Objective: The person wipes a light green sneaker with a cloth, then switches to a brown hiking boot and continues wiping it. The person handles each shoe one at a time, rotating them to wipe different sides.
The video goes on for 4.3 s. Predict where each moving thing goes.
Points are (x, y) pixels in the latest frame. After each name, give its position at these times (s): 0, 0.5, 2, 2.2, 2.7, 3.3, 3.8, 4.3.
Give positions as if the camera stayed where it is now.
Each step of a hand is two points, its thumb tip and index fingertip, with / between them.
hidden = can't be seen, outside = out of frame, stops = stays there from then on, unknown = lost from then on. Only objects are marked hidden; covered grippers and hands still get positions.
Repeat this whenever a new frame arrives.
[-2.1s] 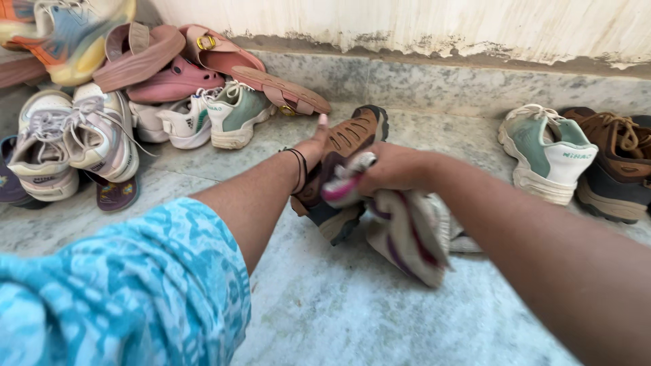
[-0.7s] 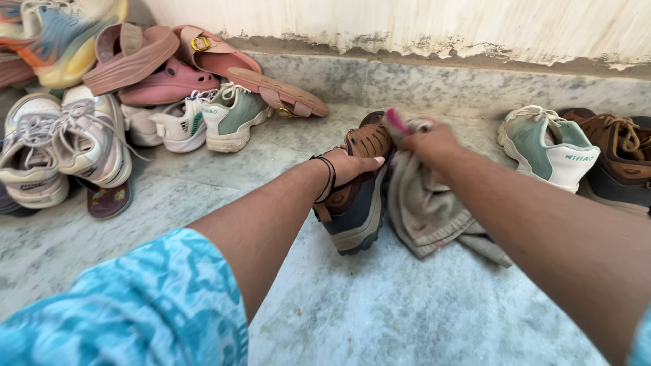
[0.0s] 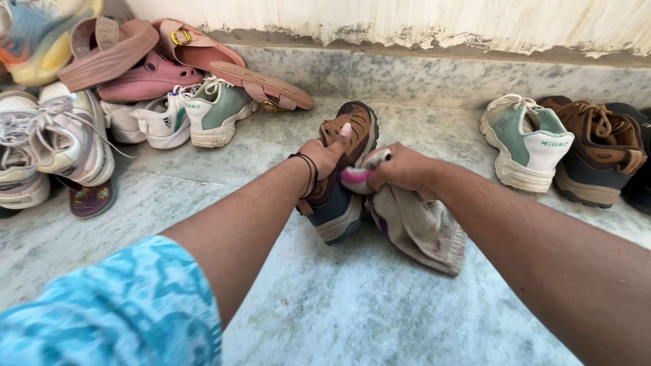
brown hiking boot: (338, 175) (352, 172) (357, 163) (355, 162) (355, 159) (343, 153) (340, 154) (365, 176)
grey striped cloth: (415, 219) (438, 198) (438, 221) (440, 218) (471, 236) (433, 215) (473, 233) (457, 227)
left hand: (351, 128)/(330, 158) (347, 119)/(332, 149) (392, 131)/(374, 165) (383, 128)/(371, 165) (374, 134)/(366, 162) (373, 122)/(360, 148) (386, 121)/(364, 147) (369, 159)/(363, 146)
right hand: (375, 188)/(361, 178) (421, 145)/(421, 140) (399, 161)/(395, 152) (394, 166)/(386, 154) (431, 200)/(408, 189) (396, 166)/(382, 144) (437, 188)/(420, 177) (426, 177)/(416, 159)

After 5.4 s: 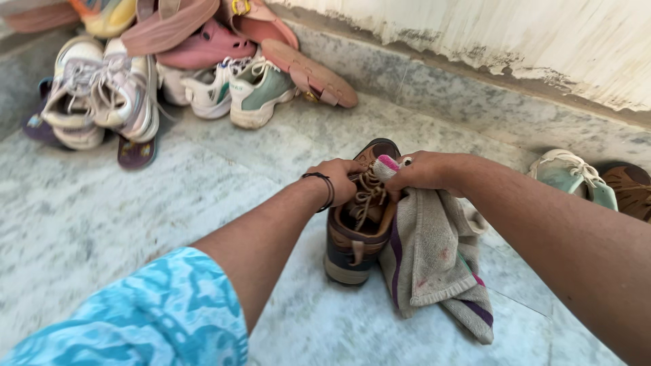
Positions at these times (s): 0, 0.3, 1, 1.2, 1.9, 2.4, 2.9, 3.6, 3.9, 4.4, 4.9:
brown hiking boot: (361, 211) (347, 247) (354, 255) (364, 244) (370, 248) (357, 210) (348, 222) (353, 223) (348, 234) (353, 218) (349, 230)
grey striped cloth: (432, 249) (442, 269) (459, 296) (454, 290) (454, 294) (452, 263) (447, 269) (434, 259) (426, 277) (436, 249) (430, 262)
left hand: (350, 190)/(364, 168) (352, 216)/(372, 206) (357, 227)/(363, 213) (354, 226)/(363, 216) (354, 227)/(358, 222) (349, 211)/(359, 180) (357, 236)/(358, 189) (358, 235)/(329, 164) stops
right hand: (393, 193)/(392, 189) (412, 221)/(400, 203) (407, 242)/(388, 220) (445, 233)/(423, 211) (447, 237)/(429, 219) (456, 199)/(448, 166) (391, 199)/(392, 169) (403, 180)/(406, 166) (364, 215)/(350, 191) (420, 178)/(424, 170) (370, 189)/(359, 177)

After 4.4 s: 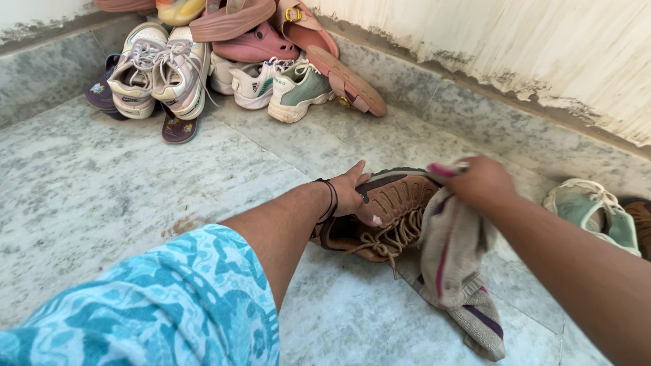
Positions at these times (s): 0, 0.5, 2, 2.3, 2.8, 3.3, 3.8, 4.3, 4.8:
brown hiking boot: (378, 211) (373, 223) (376, 217) (377, 218) (384, 205) (379, 194) (375, 195) (375, 203) (381, 212)
left hand: (376, 227)/(359, 161) (378, 229)/(356, 162) (381, 213)/(363, 164) (382, 208)/(367, 163) (397, 203)/(379, 176) (393, 180)/(385, 173) (398, 182)/(392, 182) (405, 170)/(386, 174) (412, 182)/(394, 178)
right hand: (446, 184)/(450, 179) (397, 188)/(388, 176) (409, 182)/(405, 163) (405, 188)/(396, 167) (454, 198)/(460, 188) (448, 187)/(451, 166) (446, 188)/(446, 167) (442, 187)/(432, 167) (448, 185)/(444, 174)

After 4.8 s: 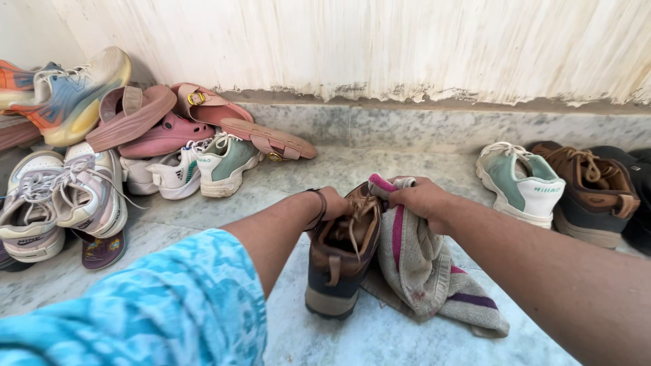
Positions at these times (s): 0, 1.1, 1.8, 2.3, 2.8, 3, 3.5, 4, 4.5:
brown hiking boot: (344, 247) (406, 203) (359, 169) (359, 172) (350, 169) (348, 167) (354, 165) (350, 164) (360, 167)
grey striped cloth: (422, 259) (453, 237) (430, 173) (417, 171) (403, 181) (400, 170) (403, 176) (394, 191) (389, 199)
left hand: (359, 209)/(343, 211) (430, 190)/(413, 189) (396, 107)/(374, 115) (368, 111)/(357, 128) (354, 98)/(344, 118) (339, 89)/(334, 111) (348, 93)/(361, 107) (352, 101)/(361, 118) (367, 109)/(362, 121)
right hand: (389, 199)/(383, 191) (438, 166)/(437, 167) (394, 103)/(382, 100) (388, 113)/(378, 102) (383, 118)/(378, 114) (374, 103)/(363, 94) (381, 95)/(388, 109) (392, 75)/(405, 109) (373, 73)/(374, 88)

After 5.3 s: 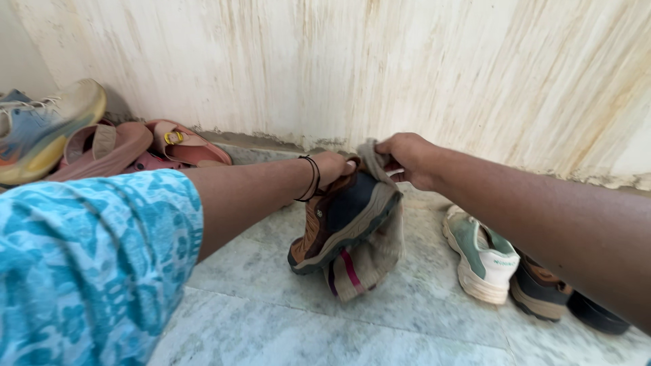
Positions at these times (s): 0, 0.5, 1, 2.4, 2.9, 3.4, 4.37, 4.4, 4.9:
brown hiking boot: (343, 219) (339, 221) (307, 214) (260, 220) (261, 219) (265, 219) (320, 257) (324, 254) (344, 259)
grey striped cloth: (368, 254) (355, 263) (349, 255) (324, 270) (325, 268) (324, 265) (395, 263) (397, 263) (390, 290)
left hand: (355, 166)/(351, 181) (336, 161)/(329, 180) (284, 154)/(286, 173) (218, 165)/(236, 180) (222, 162)/(230, 178) (230, 165)/(235, 178) (348, 196)/(347, 203) (352, 199)/(351, 205) (373, 222)/(363, 229)
right hand: (377, 145)/(371, 159) (352, 169)/(341, 175) (313, 167)/(312, 167) (290, 206)/(294, 205) (286, 201)/(287, 208) (287, 193)/(285, 196) (401, 178)/(404, 186) (402, 180)/(408, 185) (386, 233)/(394, 228)

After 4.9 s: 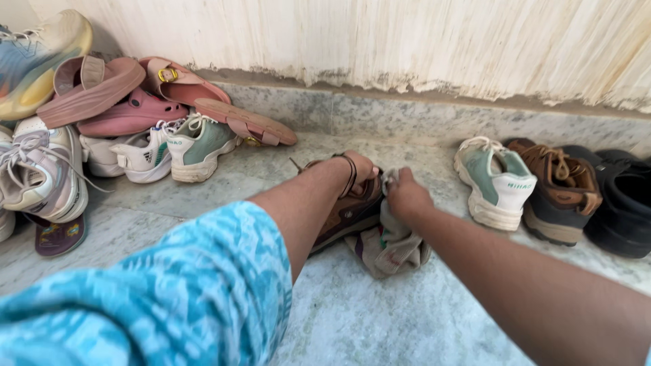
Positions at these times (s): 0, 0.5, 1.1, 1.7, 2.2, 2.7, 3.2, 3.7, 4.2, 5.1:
brown hiking boot: (344, 208) (346, 206) (333, 211) (308, 223) (311, 222) (312, 228) (295, 222) (299, 224) (306, 224) (322, 236)
grey striped cloth: (392, 239) (390, 235) (391, 240) (395, 241) (433, 249) (398, 226) (379, 218) (373, 218) (384, 209) (393, 228)
left hand: (375, 169)/(364, 178) (380, 157)/(374, 169) (365, 204)/(354, 194) (351, 170)/(334, 158) (353, 177)/(335, 167) (359, 184)/(349, 184) (337, 171)/(341, 173) (333, 165)/(331, 171) (329, 161)/(329, 166) (345, 169)/(333, 179)
right hand: (389, 179)/(398, 175) (395, 171)/(405, 169) (392, 189)/(400, 180) (372, 208)/(377, 192) (403, 197)/(414, 188) (371, 178)/(380, 176) (348, 170)/(345, 166) (347, 164)/(357, 159) (348, 160)/(360, 159) (356, 176)/(365, 171)

